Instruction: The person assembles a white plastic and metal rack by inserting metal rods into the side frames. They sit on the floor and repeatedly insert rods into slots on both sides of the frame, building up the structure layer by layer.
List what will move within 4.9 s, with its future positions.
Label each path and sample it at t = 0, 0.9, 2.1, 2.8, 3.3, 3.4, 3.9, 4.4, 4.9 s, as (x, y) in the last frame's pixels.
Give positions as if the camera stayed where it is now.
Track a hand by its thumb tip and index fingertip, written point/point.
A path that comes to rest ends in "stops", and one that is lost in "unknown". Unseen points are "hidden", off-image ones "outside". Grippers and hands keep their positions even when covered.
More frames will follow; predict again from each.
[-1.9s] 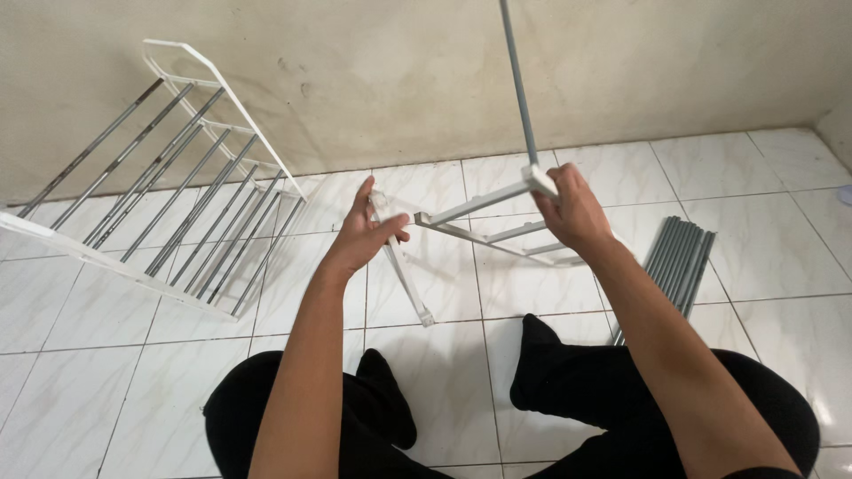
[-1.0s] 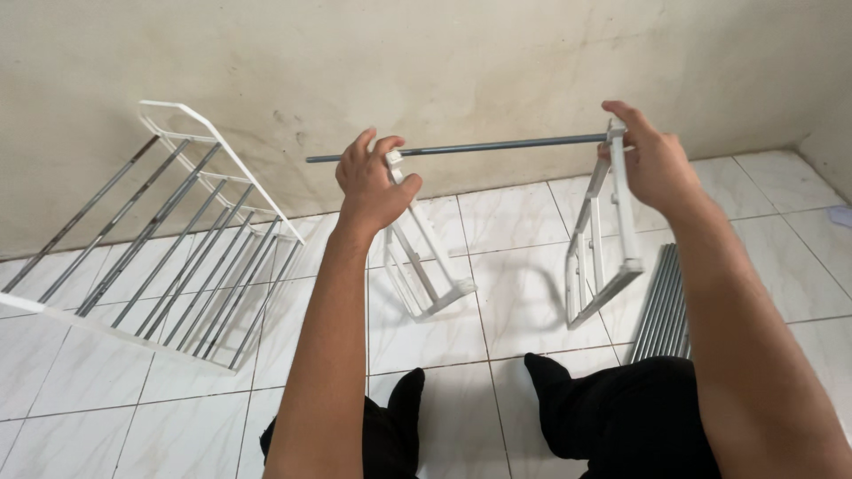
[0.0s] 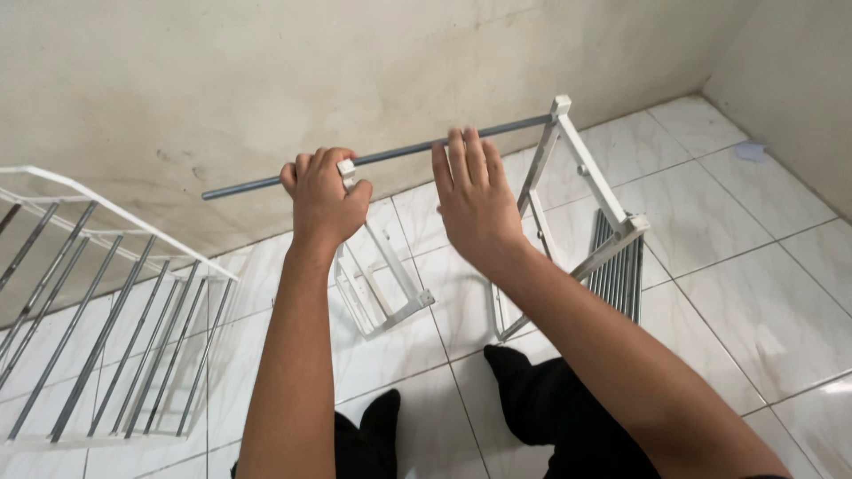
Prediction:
white plastic side frame: (375, 273) (343, 276) (311, 278) (311, 281) (333, 286) (338, 283) (317, 290) (319, 294) (328, 296)
white plastic side frame: (559, 233) (612, 215) (612, 218) (595, 221) (591, 219) (589, 217) (591, 212) (594, 213) (599, 217)
gray metal rod: (386, 156) (446, 129) (456, 128) (462, 133) (461, 138) (460, 138) (460, 137) (466, 136) (473, 140)
left hand: (360, 186)/(355, 160) (290, 174)/(277, 172) (274, 178)/(270, 164) (267, 180)/(273, 175) (265, 177)/(273, 172) (267, 180)/(280, 179) (273, 180)/(285, 184) (281, 179)/(292, 188) (309, 204)/(296, 188)
right hand: (437, 200)/(439, 138) (482, 138)/(498, 129) (491, 127)/(500, 126) (421, 151)/(438, 142) (416, 157)/(434, 150) (416, 157)/(434, 150) (416, 170)/(437, 148) (411, 161)/(426, 157) (399, 174)/(433, 165)

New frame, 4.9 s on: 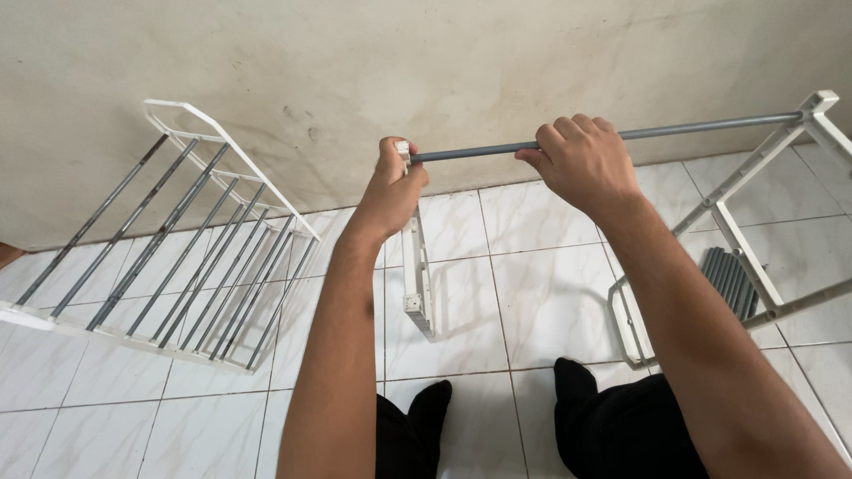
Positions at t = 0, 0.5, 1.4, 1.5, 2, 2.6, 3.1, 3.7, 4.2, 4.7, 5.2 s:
white plastic side frame: (417, 263) (413, 264) (457, 258) (458, 258) (449, 253) (454, 250) (438, 249) (435, 255) (430, 254) (441, 247) (443, 231)
white plastic side frame: (735, 246) (742, 247) (774, 258) (775, 257) (762, 263) (761, 254) (758, 252) (764, 258) (754, 253) (769, 250) (760, 185)
gray metal rod: (606, 137) (610, 140) (651, 140) (655, 138) (646, 142) (640, 138) (632, 137) (632, 142) (623, 143) (623, 125) (617, 114)
left hand: (421, 171)/(411, 152) (409, 185)/(408, 154) (464, 212)/(425, 142) (455, 205)/(430, 147) (420, 141)/(433, 132) (441, 152)/(448, 159) (423, 144)/(433, 155) (420, 143)/(428, 151) (428, 188)/(399, 126) (442, 178)/(413, 135) (433, 165)/(413, 158)
right hand: (516, 158)/(553, 155) (517, 161)/(554, 160) (431, 179)/(483, 182) (421, 185)/(478, 185) (424, 166)/(471, 189) (448, 173)/(461, 190) (485, 197)/(512, 128) (541, 136)/(580, 166) (625, 143)/(613, 104) outside outside

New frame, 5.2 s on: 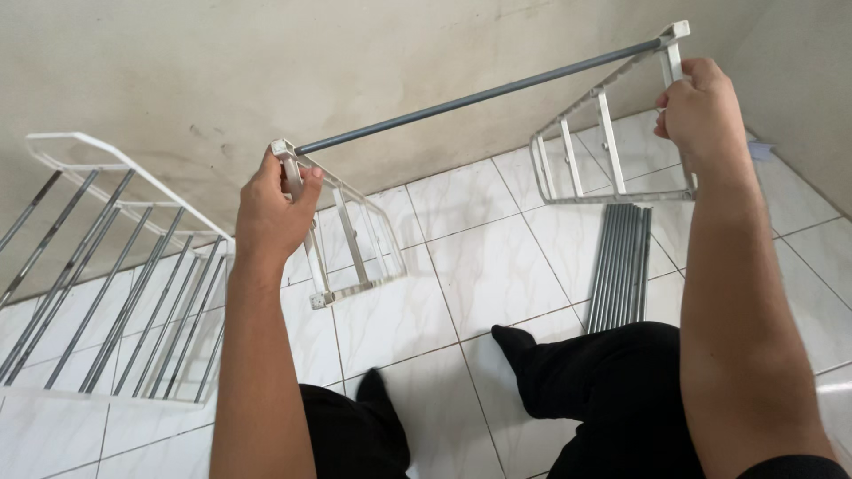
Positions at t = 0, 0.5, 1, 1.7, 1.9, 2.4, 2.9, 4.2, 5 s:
white plastic side frame: (343, 229) (303, 255) (308, 275) (302, 260) (305, 261) (303, 238) (311, 251) (295, 238) (295, 238)
white plastic side frame: (610, 144) (543, 174) (529, 193) (554, 172) (558, 181) (559, 173) (562, 176) (514, 156) (514, 156)
gray metal rod: (479, 97) (425, 130) (431, 164) (438, 105) (433, 107) (428, 86) (432, 86) (364, 74) (364, 74)
left hand: (319, 167)/(300, 163) (216, 181)/(242, 192) (230, 213)/(263, 226) (238, 185)/(255, 188) (236, 177)/(237, 159) (246, 186)/(255, 197) (246, 175)/(255, 180) (397, 208)/(401, 187) (516, 293)/(509, 290)
right hand: (680, 87)/(678, 67) (603, 99)/(583, 116) (581, 102)/(563, 145) (588, 86)/(595, 71) (578, 83)/(587, 68) (576, 96)/(582, 76) (545, 114)/(565, 77) (455, 197)/(456, 152) (598, 256)/(606, 239)

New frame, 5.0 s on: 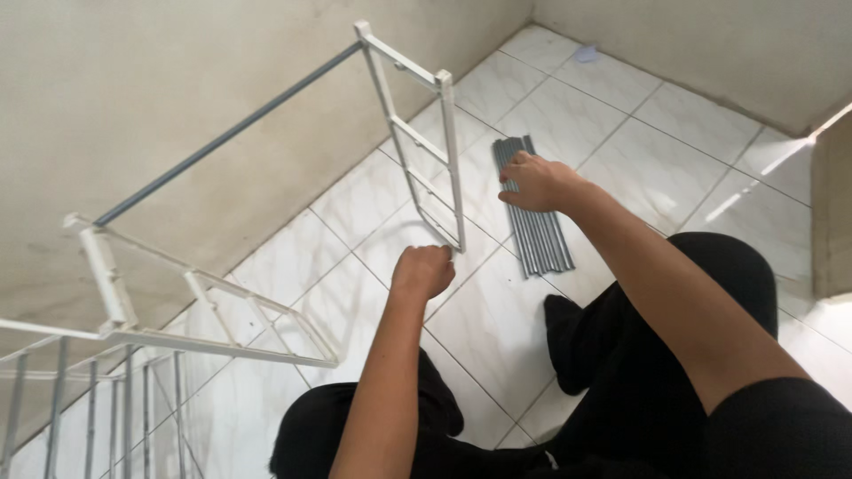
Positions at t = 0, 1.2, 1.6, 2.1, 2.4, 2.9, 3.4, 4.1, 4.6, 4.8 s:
white plastic side frame: (206, 303) (206, 303) (206, 303) (206, 303) (206, 303) (206, 303) (206, 303) (206, 303) (194, 320) (198, 318)
gray metal rod: hidden (537, 170) (537, 179) (536, 88) (547, 74) (517, 194) (442, 36) (291, 109) (255, 117) (256, 122)
left hand: (450, 260)/(443, 260) (495, 239)/(489, 239) (505, 241)/(493, 215) (536, 207)/(519, 178) (512, 181)/(505, 169) (416, 187)/(421, 193) (131, 247)/(118, 249) (22, 305)/outside (31, 317)/(18, 303) (27, 311)/(30, 304)
right hand: (506, 194)/(507, 176) (559, 237)/(565, 235) (550, 236)/(557, 237) (533, 178)/(535, 178) (514, 169)/(516, 171) (479, 218)/(484, 195) (378, 95)/(395, 69) (177, 201)/(169, 191) (151, 203)/(148, 199) (151, 203)/(148, 200)

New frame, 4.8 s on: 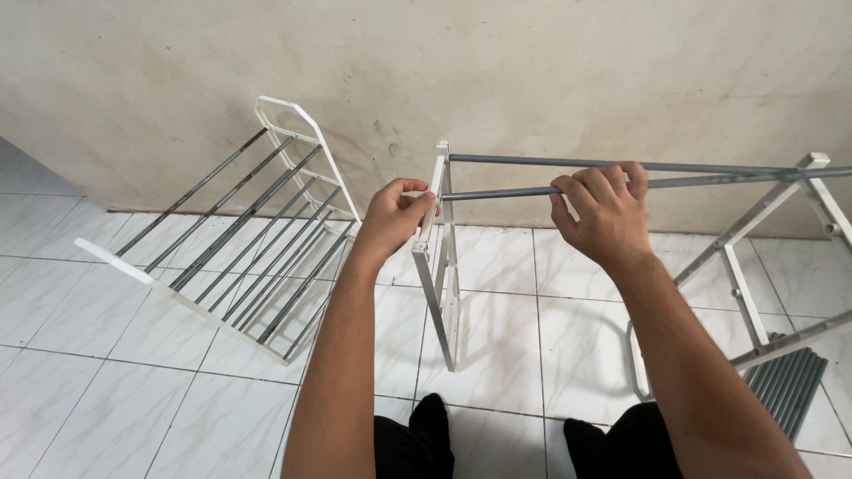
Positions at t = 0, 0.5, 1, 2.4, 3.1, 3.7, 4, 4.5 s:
gray metal rod: (652, 184) (651, 188) (654, 202) (659, 226) stops
left hand: (431, 196)/(426, 190) (441, 194)/(435, 191) (439, 188)/(429, 193) (448, 191)/(430, 200) (444, 187)/(429, 194) (430, 180)/(431, 197) (436, 183)/(434, 197) (443, 186)/(439, 198)
right hand: (556, 191)/(559, 188) (553, 198)/(555, 192) (538, 213)/(555, 204) (525, 220)/(564, 226) (514, 216)/(549, 222) (507, 223)/(539, 221) (511, 214)/(535, 220) (505, 222)/(541, 226)

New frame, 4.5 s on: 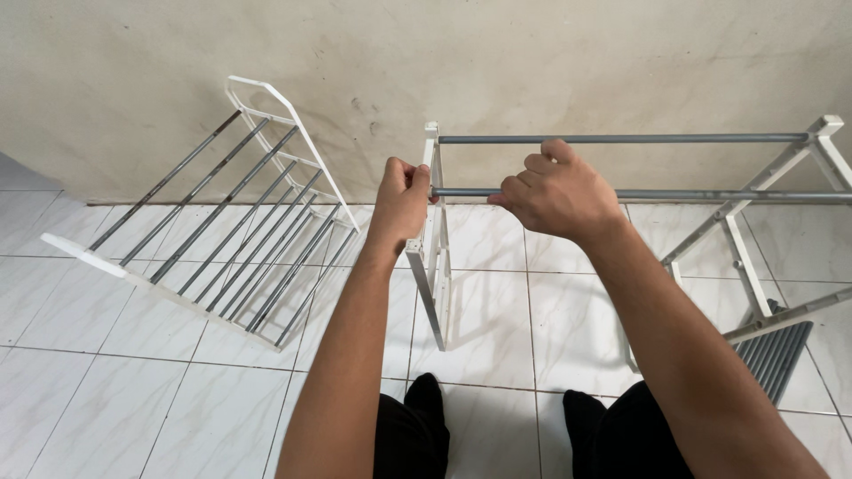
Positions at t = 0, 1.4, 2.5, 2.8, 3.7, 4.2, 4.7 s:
white plastic side frame: (430, 253) (434, 251) (430, 249) (433, 252) (430, 252) (439, 255) (466, 246)
gray metal rod: (646, 194) (630, 190) (627, 188) (628, 193) (632, 192) (650, 190) (638, 178)
left hand: (424, 164)/(421, 178) (430, 164)/(426, 178) (433, 171)/(423, 178) (434, 170)/(425, 178) (431, 170)/(423, 178) (435, 170)/(420, 170) (460, 156)/(420, 157)
right hand: (489, 198)/(527, 200) (481, 195)/(513, 197) (469, 194)/(482, 190) (472, 199)/(482, 186) (480, 200)/(510, 199) (598, 206)/(633, 136) outside

